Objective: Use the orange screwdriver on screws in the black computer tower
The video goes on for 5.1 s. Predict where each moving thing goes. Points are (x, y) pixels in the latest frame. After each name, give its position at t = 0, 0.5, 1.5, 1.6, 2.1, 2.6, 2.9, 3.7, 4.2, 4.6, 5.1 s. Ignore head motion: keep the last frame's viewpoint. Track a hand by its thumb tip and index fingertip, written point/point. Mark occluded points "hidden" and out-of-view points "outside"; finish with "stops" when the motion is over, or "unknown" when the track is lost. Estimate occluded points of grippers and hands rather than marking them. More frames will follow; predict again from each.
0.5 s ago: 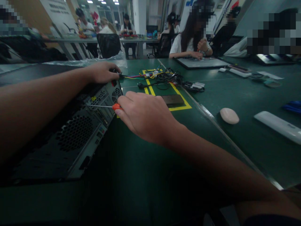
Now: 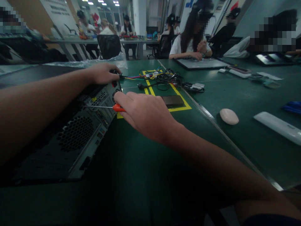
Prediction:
right hand: (124, 105)/(114, 98) (125, 105)/(116, 100) (119, 110)/(125, 111) (118, 112)/(123, 109) (126, 105)/(116, 99) (123, 106)/(118, 102) (122, 111)/(121, 105) (122, 107)/(113, 100) (124, 106)/(115, 100) (117, 108)/(122, 109) (124, 106)/(115, 99)

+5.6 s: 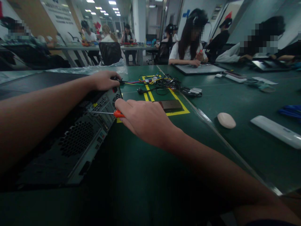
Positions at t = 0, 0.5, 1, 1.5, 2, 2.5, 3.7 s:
orange and black screwdriver: (117, 114) (117, 114) (119, 119) (121, 120) (126, 120) (156, 122) (136, 139)
left hand: (119, 84)/(120, 80) (119, 84)/(120, 80) (118, 81)/(118, 74) (113, 85)/(112, 77) stops
right hand: (124, 111)/(117, 106) (120, 114)/(123, 113) (119, 123)/(122, 120) (120, 126)/(123, 123) (128, 126)/(133, 125) (146, 127)/(151, 125) (132, 141)/(141, 142)

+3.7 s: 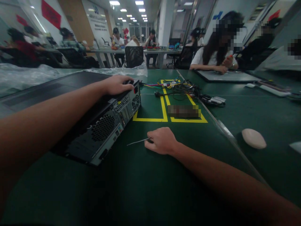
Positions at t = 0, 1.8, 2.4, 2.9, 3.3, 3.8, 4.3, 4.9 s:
orange and black screwdriver: (148, 139) (145, 133) (152, 126) (154, 123) (154, 122) (156, 123) (143, 120) (144, 119)
left hand: (134, 86)/(134, 81) (132, 85)/(127, 81) (134, 86)/(128, 82) (135, 86)/(131, 81) (133, 86)/(131, 83) (131, 86)/(130, 83) (132, 87)/(133, 83) (132, 87)/(133, 83)
right hand: (144, 140)/(152, 143) (147, 136)/(146, 131) (153, 129)/(150, 124) (152, 127)/(153, 123) (152, 126)/(153, 124) (155, 126)/(156, 123) (144, 125)/(142, 119) (145, 123)/(142, 117)

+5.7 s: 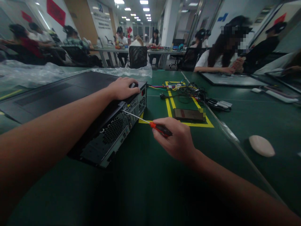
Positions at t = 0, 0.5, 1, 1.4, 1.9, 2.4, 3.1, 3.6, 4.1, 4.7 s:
orange and black screwdriver: (153, 125) (152, 122) (150, 122) (149, 121) stops
left hand: (140, 90)/(139, 86) (143, 90)/(140, 82) (144, 88)/(144, 82) (144, 88)/(143, 82) (146, 88)/(143, 81) (146, 88)/(143, 82) (144, 88)/(143, 81) stops
right hand: (155, 130)/(152, 124) (152, 126)/(151, 121) (150, 125)/(153, 126) (155, 125)/(150, 121) (151, 126)/(150, 121) (151, 126)/(151, 123) (150, 127)/(147, 120) (153, 125)/(150, 122) (153, 125)/(152, 124) (151, 124)/(153, 124)

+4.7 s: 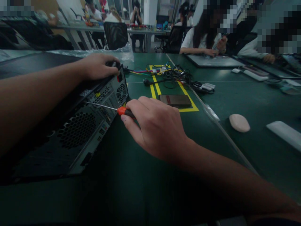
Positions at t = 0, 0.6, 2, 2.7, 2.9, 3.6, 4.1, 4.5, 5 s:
right hand: (125, 114)/(130, 113) (130, 110)/(124, 104) (127, 112)/(132, 112) (133, 110)/(128, 106) (133, 110)/(130, 106) (134, 110)/(133, 108) (127, 112)/(134, 112) (134, 110)/(124, 102) (134, 110)/(127, 102)

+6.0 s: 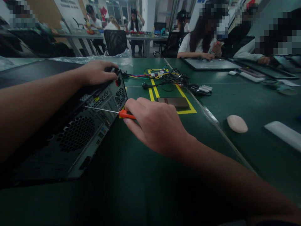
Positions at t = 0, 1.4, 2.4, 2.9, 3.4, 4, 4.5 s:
right hand: (130, 115)/(128, 112) (131, 113)/(126, 108) (131, 115)/(129, 111) (124, 116)/(127, 111) (130, 113)/(123, 107) (132, 112)/(125, 107) (133, 113)/(127, 109)

